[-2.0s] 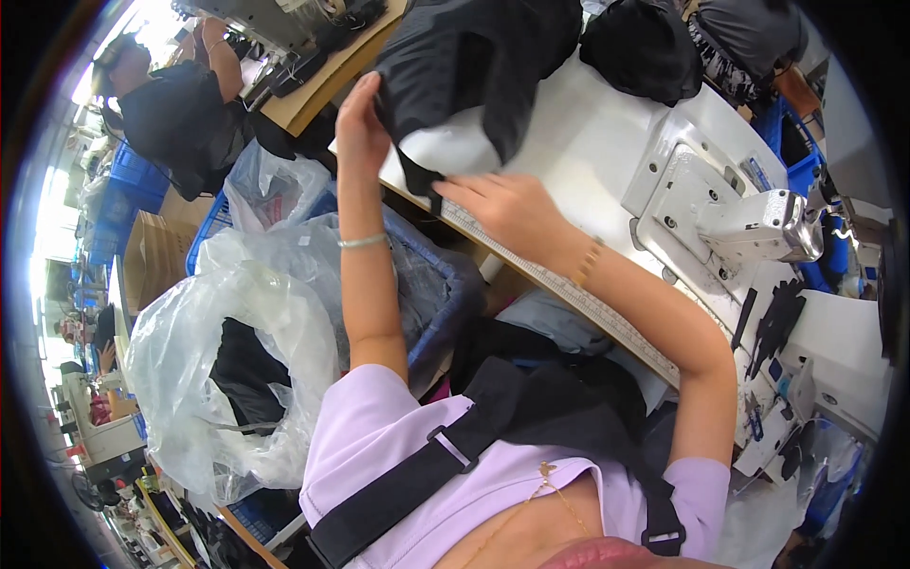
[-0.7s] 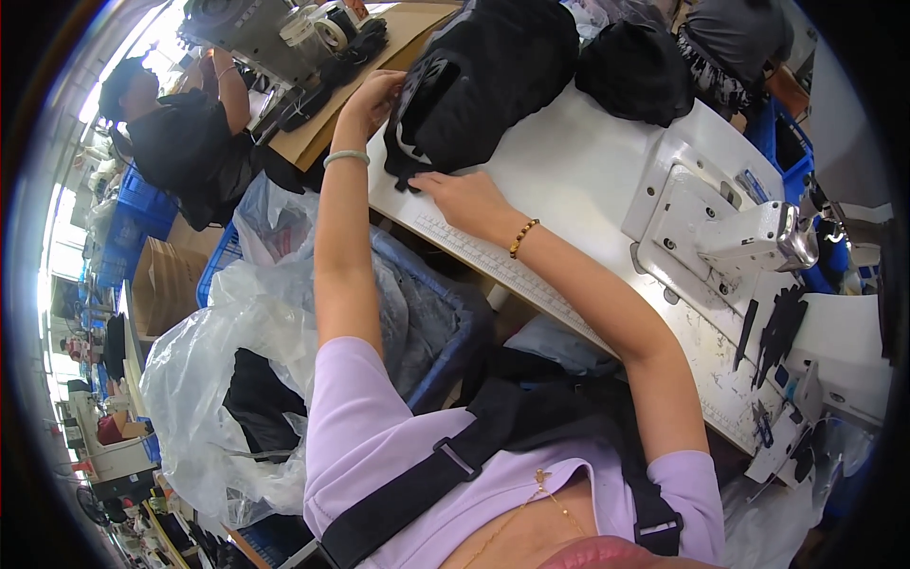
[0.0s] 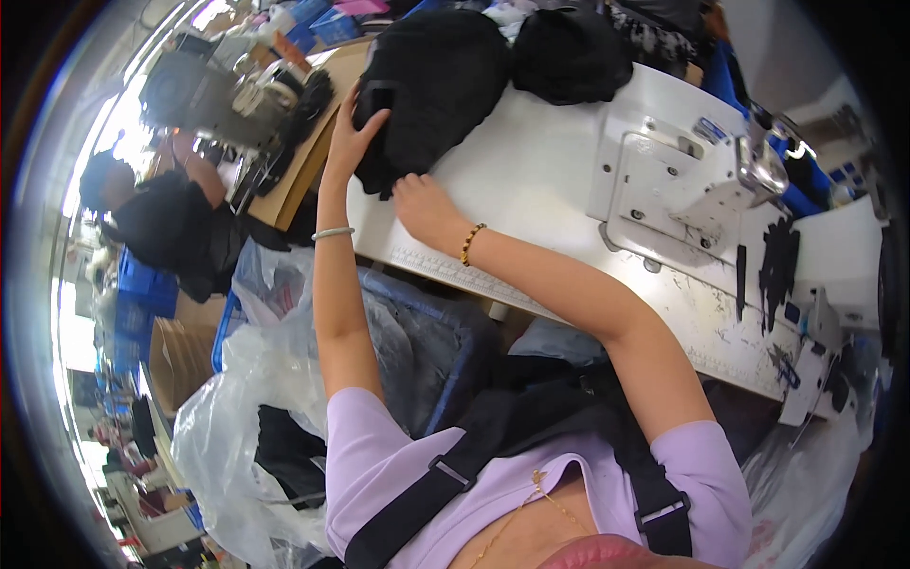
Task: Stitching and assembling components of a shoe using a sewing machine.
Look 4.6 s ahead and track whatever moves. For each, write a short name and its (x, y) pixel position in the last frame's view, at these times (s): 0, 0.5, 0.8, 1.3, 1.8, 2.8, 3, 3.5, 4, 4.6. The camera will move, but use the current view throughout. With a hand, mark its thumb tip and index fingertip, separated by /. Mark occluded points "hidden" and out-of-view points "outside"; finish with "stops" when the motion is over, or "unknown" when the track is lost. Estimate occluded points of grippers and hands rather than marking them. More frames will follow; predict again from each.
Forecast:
black shoe upper: (569, 54) (569, 54) (573, 52) (561, 37) (689, 160) (696, 155) (691, 167) stops
short black webbing strip: hidden hidden hidden hidden hidden (735, 278) (731, 275) (730, 270) (715, 281) (734, 274)
short black webbing strip: hidden hidden hidden hidden hidden (738, 278) (733, 277) (732, 271) (715, 291) (716, 302)
left hand: (387, 110)/(361, 83) (567, 51)/(565, 27) (573, 47)/(570, 41) (612, 73)/(594, 51) (715, 116)/(711, 100) (670, 194)/(677, 185) (666, 190)/(675, 182) (696, 296)/(698, 280) (714, 265)/(704, 273) (725, 289)/(709, 277)
right hand: (404, 208)/(404, 196) (575, 253)/(561, 238) (607, 256)/(597, 240) (656, 211)/(661, 173) (731, 187)/(718, 190) (745, 295)/(750, 287) (733, 288)/(735, 287) (735, 292)/(742, 292) (725, 301)/(719, 293) (739, 297)/(748, 294)

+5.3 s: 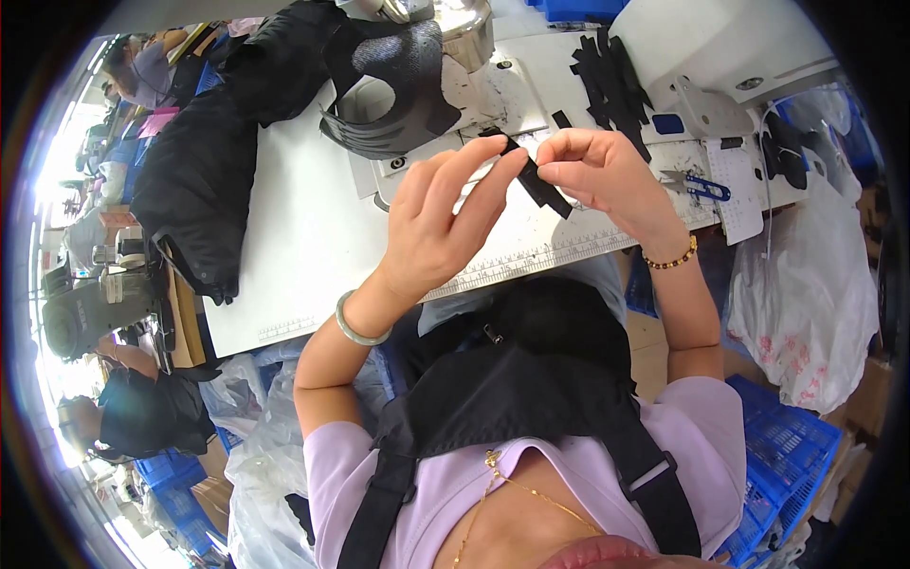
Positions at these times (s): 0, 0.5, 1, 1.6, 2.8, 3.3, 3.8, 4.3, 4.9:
black shoe upper: (387, 91) (387, 91) (387, 91) (387, 91) (387, 91) (387, 91) (404, 102) (412, 97) (412, 95)
short black webbing strip: (519, 168) (510, 148) (497, 137) (471, 139) (453, 131) (352, 67) (417, 52) stops
left hand: (490, 175)/(500, 153) (507, 163)/(506, 142) (491, 153)/(496, 140) (440, 145)/(450, 147) (443, 139)/(449, 132) (337, 80)/(351, 82) (395, 54)/(394, 67) (399, 47)/(399, 74) (400, 52)/(403, 66)
right hand: (546, 171)/(537, 172) (521, 157)/(529, 144) (508, 143)/(513, 121) (487, 167)/(474, 111) (489, 144)/(470, 111) (463, 74)/(486, 67) (445, 68)/(452, 27) (455, 76)/(450, 35) (455, 85)/(439, 54)

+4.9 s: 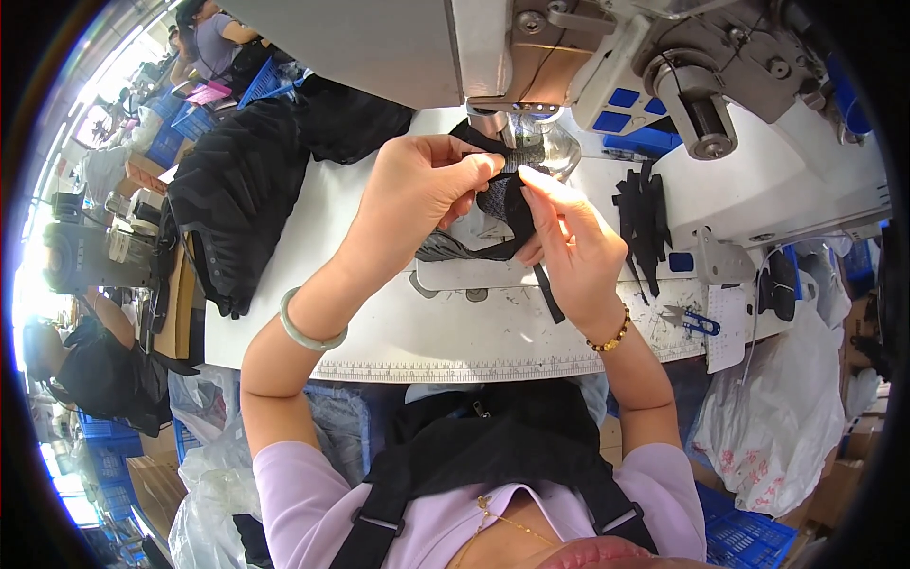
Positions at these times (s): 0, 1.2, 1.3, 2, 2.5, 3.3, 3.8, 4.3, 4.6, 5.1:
black shoe upper: (486, 202) (483, 201) (483, 201) (485, 205) (492, 215) (498, 219) (330, 270) (315, 303) (325, 300) (310, 316)
short black webbing strip: (509, 164) (509, 153) (510, 154) hidden hidden hidden hidden (372, 301) (384, 302) (360, 306)
left hand: (492, 162)/(488, 174) (489, 143)/(499, 148) (488, 144)/(498, 148) (489, 120)/(496, 131) (484, 146)/(491, 148) (473, 125)/(485, 134) (329, 263)/(332, 204) (339, 261)/(338, 218) (350, 266)/(347, 223) (296, 329)/(316, 337)
right hand: (527, 207)/(525, 176) (517, 203)/(523, 165) (514, 204)/(523, 167) (533, 193)/(561, 180) (538, 210)/(568, 202) (548, 204)/(577, 200) (382, 263)/(375, 224) (410, 316)/(375, 319) (428, 309)/(385, 317) (376, 295)/(371, 284)

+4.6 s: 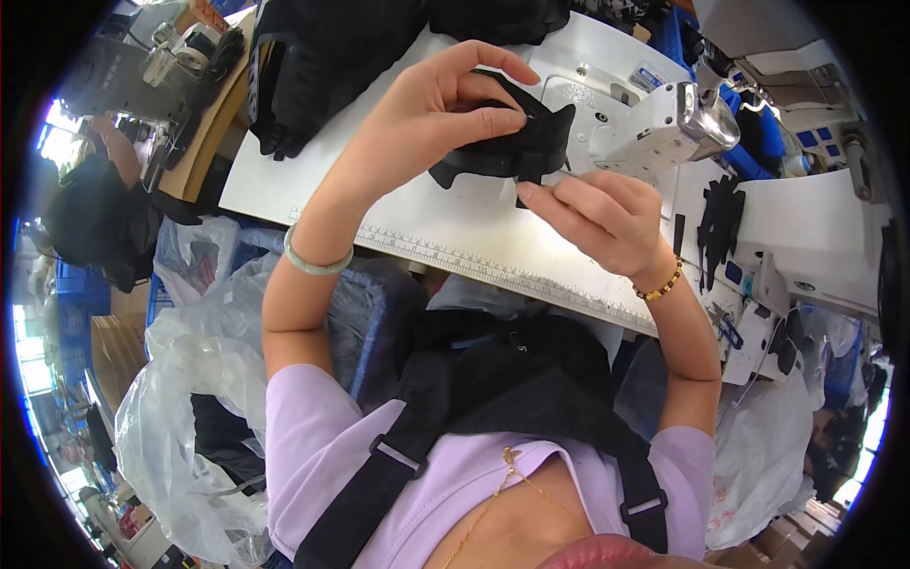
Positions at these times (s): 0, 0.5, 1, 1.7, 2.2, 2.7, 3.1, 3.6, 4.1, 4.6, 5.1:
black shoe upper: (509, 135) (470, 147) (465, 148) (483, 123) (484, 144) (246, 144) (265, 110) (312, 61) stops
black shoe upper: (498, 17) (498, 17) (498, 17) (498, 17) (498, 17) (498, 17) (498, 17) (498, 17) outside outside (633, 110)
short black webbing strip: (529, 176) (491, 172) (481, 189) (507, 181) (539, 210) (301, 204) (283, 165) hidden hidden hidden hidden
left hand: (517, 122)/(527, 82) (416, 164)/(423, 187) (473, 195)/(491, 201) (501, 188)/(521, 190) (442, 151)/(499, 170) (218, 127)/(234, 112) (247, 87)/(256, 86) (234, 46)/(236, 45) outside outside (650, 56)/(634, 76)
right hand: (555, 206)/(527, 192) (519, 167)/(515, 154) (507, 197)/(502, 180) (545, 158)/(527, 146) (567, 171)/(547, 157) (326, 205)/(309, 198) (302, 186)/(295, 156) (391, 212)/(381, 192) (518, 216)/(505, 199) (577, 171)/(587, 125) (656, 155)/(638, 173)

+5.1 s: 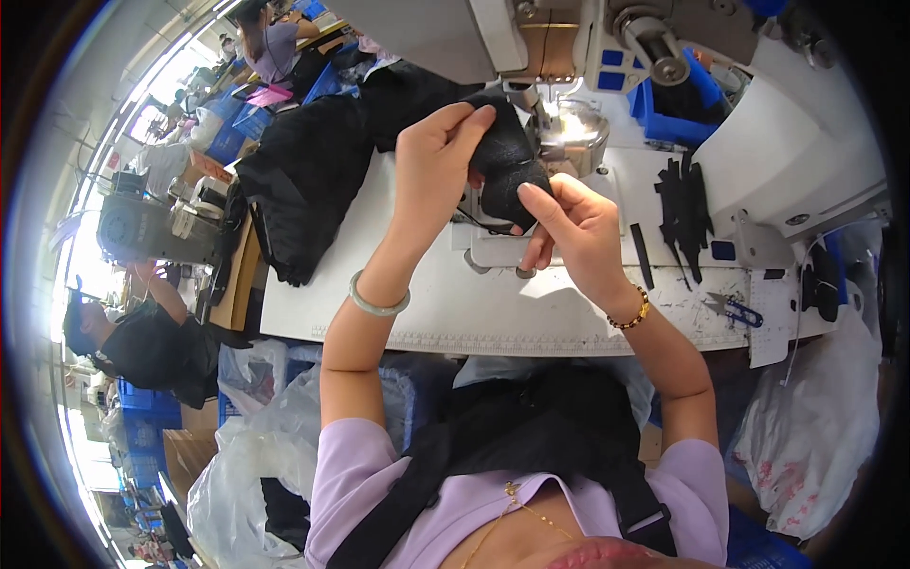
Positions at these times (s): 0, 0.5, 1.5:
black shoe upper: (505, 164) (530, 160) (527, 160)
left hand: (488, 110)/(492, 133) (527, 103)/(539, 94) (535, 183)/(509, 166)
right hand: (523, 197)/(526, 217) (559, 166)/(543, 166) (602, 270)/(609, 251)

